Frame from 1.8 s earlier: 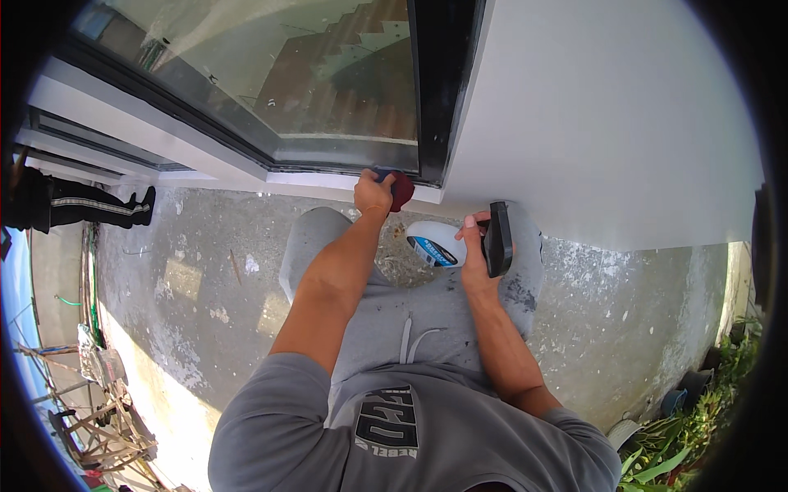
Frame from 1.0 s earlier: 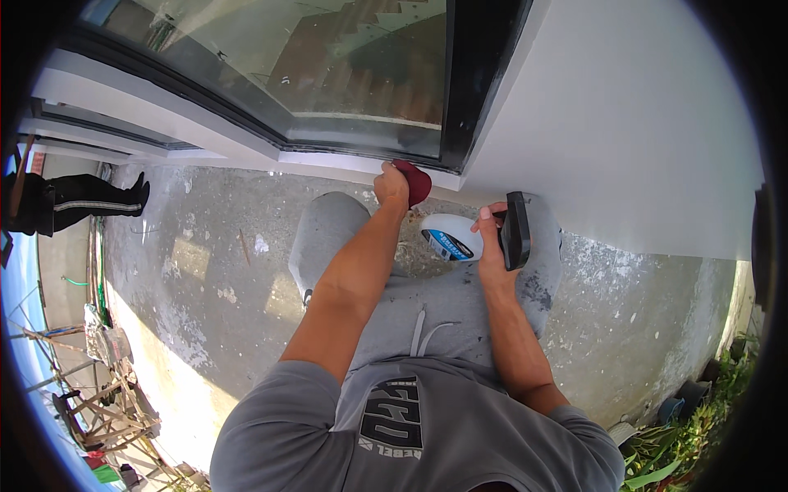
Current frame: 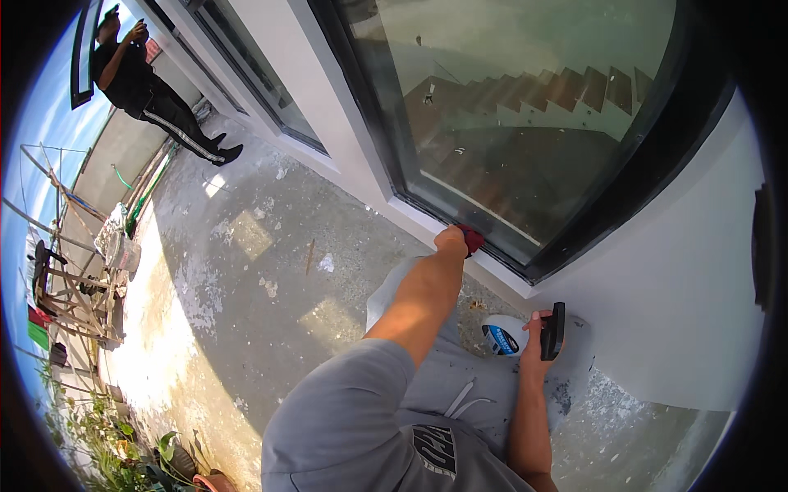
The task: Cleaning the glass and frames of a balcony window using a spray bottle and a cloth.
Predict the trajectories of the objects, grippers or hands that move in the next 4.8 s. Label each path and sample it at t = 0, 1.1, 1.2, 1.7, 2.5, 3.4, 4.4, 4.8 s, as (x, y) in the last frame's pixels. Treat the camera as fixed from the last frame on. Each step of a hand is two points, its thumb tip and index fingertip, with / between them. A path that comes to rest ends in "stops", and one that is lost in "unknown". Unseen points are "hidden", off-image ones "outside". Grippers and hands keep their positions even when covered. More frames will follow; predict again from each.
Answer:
white spray bottle with black trigger: (520, 335) (515, 330) (509, 330) (512, 316) (505, 312) (509, 306) (513, 299) (514, 318)
red and blue cloth: (469, 240) (472, 252) (477, 264) (487, 314) (479, 313) (485, 308) (483, 297) (485, 316)
left hand: (447, 222)/(450, 232) (460, 234)/(456, 239) (476, 238)/(468, 246) (485, 251)/(481, 264) (444, 228)/(448, 230) (447, 235)/(441, 232) (427, 210)/(427, 213) (437, 223)/(436, 225)
right hand: (533, 311)/(537, 312) (529, 303)/(532, 304) (520, 304)/(525, 303) (502, 302)/(510, 301) (486, 309)/(505, 291) (499, 297)/(505, 296) (509, 290)/(516, 292) (500, 302)/(508, 302)

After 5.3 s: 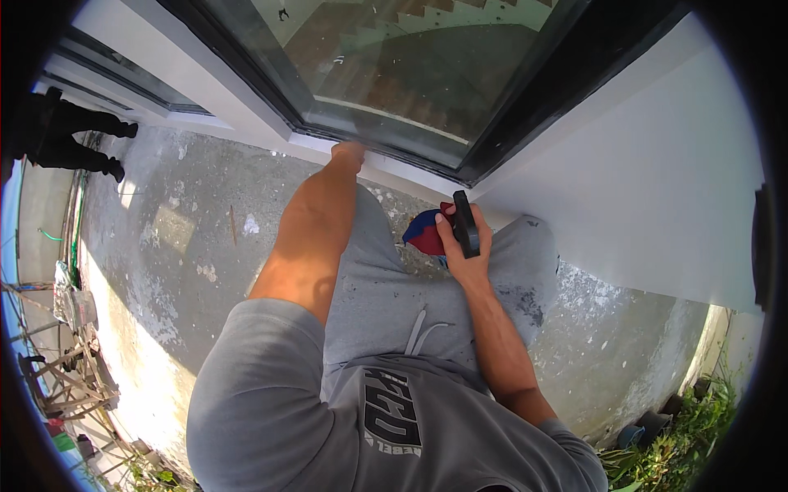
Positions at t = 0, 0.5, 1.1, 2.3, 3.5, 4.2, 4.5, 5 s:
white spray bottle with black trigger: (462, 226) (499, 240) stops
red and blue cloth: (426, 231) (470, 240) stops
left hand: (410, 163)/(408, 163) (434, 167)/(432, 166) (428, 169)/(427, 172) (431, 169)/(429, 169) (427, 165)/(426, 165) stops
right hand: (470, 221)/(479, 221) (485, 228)/(492, 227) stops

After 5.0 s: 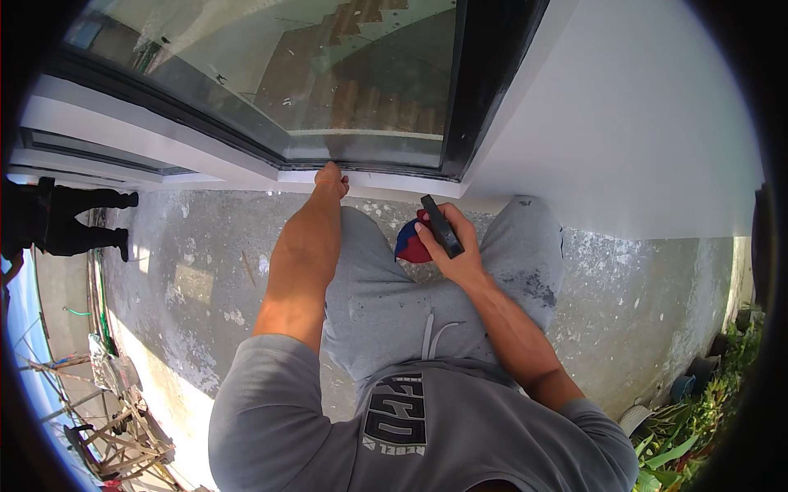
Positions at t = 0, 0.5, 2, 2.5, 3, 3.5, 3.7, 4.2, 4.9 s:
white spray bottle with black trigger: (438, 228) (433, 229) hidden (430, 231) (432, 231) (432, 231) (432, 228) (447, 230) (405, 223)
red and blue cloth: (412, 241) (408, 243) hidden (408, 245) (409, 246) (411, 245) (410, 243) (415, 226) (297, 181)
left hand: (335, 167)/(336, 165) (350, 166)/(349, 167) (355, 169)/(354, 170) (361, 179)/(354, 181) (353, 167)/(354, 166) (365, 176)/(360, 180) (378, 199)/(371, 206) (420, 223)/(425, 220) (328, 183)/(302, 178)

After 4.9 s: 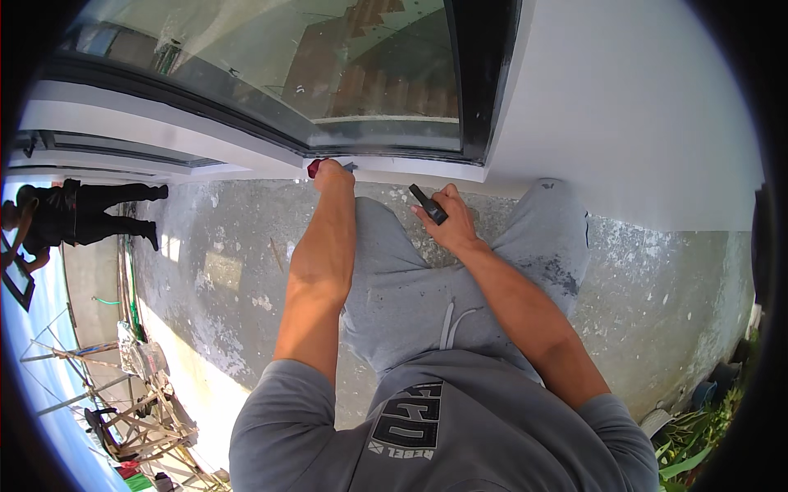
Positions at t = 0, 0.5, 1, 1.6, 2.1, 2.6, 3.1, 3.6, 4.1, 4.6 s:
white spray bottle with black trigger: (430, 207) (448, 204) (408, 211) (353, 167) (337, 176) (341, 170) (335, 170) (338, 158) (342, 166) (352, 166)
red and blue cloth: (325, 167) (350, 155) (283, 160) (333, 212) (301, 225) (327, 219) (326, 216) (327, 214) (327, 215) (296, 171)
left hand: (356, 169)/(331, 164) (370, 140)/(364, 143) (290, 153)/(289, 152) (314, 210)/(321, 204) (278, 234)/(283, 222) (307, 224)/(311, 214) (307, 221)/(310, 211) (308, 222)/(312, 212) (305, 220)/(309, 211) (286, 170)/(286, 165)
right hand: (413, 210)/(431, 204) (430, 203)/(446, 202) (391, 216)/(406, 205) (339, 175)/(353, 159) (307, 170)/(318, 156) (316, 171)/(335, 158) (317, 177)/(334, 165) (320, 163)/(332, 159) (325, 174)/(341, 168) (334, 169)/(349, 164)

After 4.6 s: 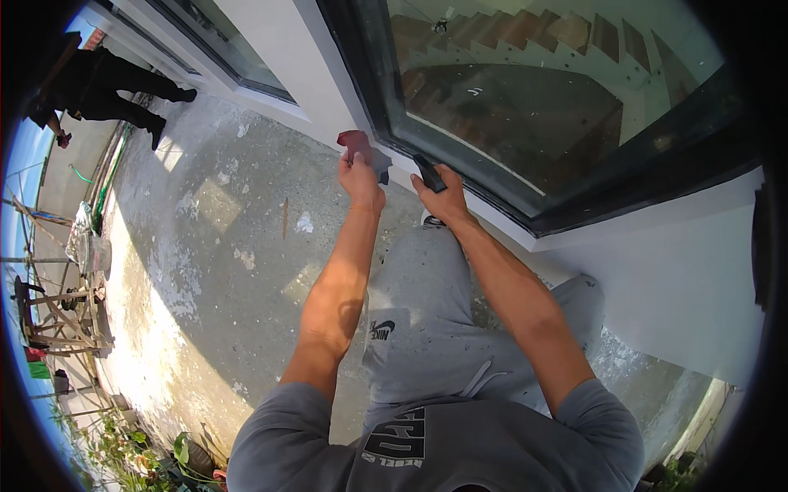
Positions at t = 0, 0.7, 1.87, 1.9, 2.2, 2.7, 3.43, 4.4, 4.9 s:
white spray bottle with black trigger: (431, 182) (561, 294) (585, 294) (585, 294) (592, 295) (583, 291) (574, 287) (567, 342) hidden
red and blue cloth: (366, 154) (419, 157) (519, 229) (524, 230) (531, 129) (471, 182) hidden hidden (615, 188)
left hand: (357, 148)/(357, 142) (436, 158)/(435, 160) (517, 206)/(519, 203) (519, 205)/(521, 202) (506, 100)/(516, 83) (479, 173)/(465, 160) unknown
right hand: (414, 175)/(426, 178) (566, 271)/(570, 273) (612, 276)/(612, 277) (612, 275)/(612, 277) (618, 277)/(619, 278) (609, 272)/(610, 272) (603, 261)/(605, 261) (576, 315)/(582, 316) unknown

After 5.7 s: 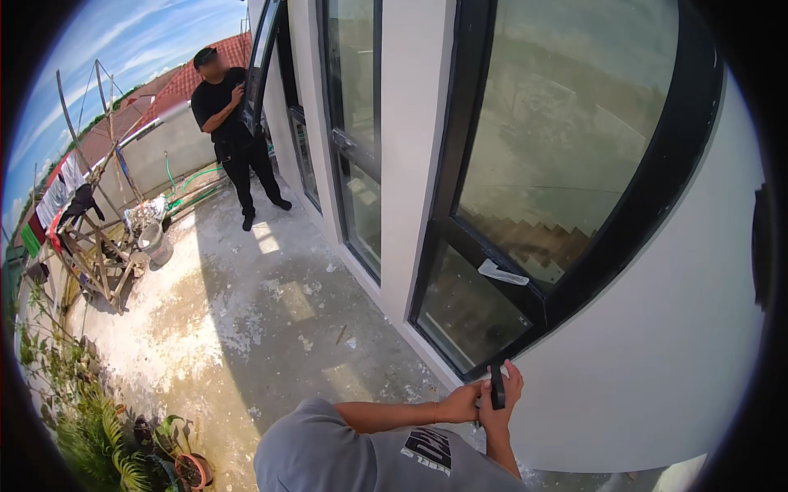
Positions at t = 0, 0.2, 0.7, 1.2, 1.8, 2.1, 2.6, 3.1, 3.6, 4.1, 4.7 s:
white spray bottle with black trigger: (495, 391) (485, 387) (466, 385) (445, 323) (510, 304) (512, 305) (513, 297) (497, 268) (492, 276) (452, 301) (421, 316)
red and blue cloth: (502, 372) (516, 377) (489, 397) (495, 386) (501, 372) (499, 378) (504, 395) (514, 403) (513, 380) (520, 383) (564, 217)
black-framed window sash with handle: (560, 141) (560, 141) (560, 141) (560, 141) (471, 147) (466, 182) (466, 187) (475, 129) (473, 145) (494, 216) (537, 193)
left hand: (485, 410)/(494, 390) (488, 406)/(495, 390) (462, 402)/(481, 376) (458, 340)/(461, 320) (517, 313)/(516, 301) (519, 310)/(514, 299) (514, 310)/(517, 297) (509, 248)/(503, 248) (508, 263)/(501, 249) (467, 295)/(458, 284) (435, 323)/(425, 308)
right hand: (486, 378)/(495, 370) (467, 384)/(486, 366) (481, 400)/(484, 396) (499, 385)/(500, 377) (501, 366)/(495, 358) (494, 375)/(490, 370) (505, 389)/(503, 385) (515, 397)/(515, 391) (515, 375)/(515, 372) (531, 370)/(526, 364) (590, 223)/(559, 201)

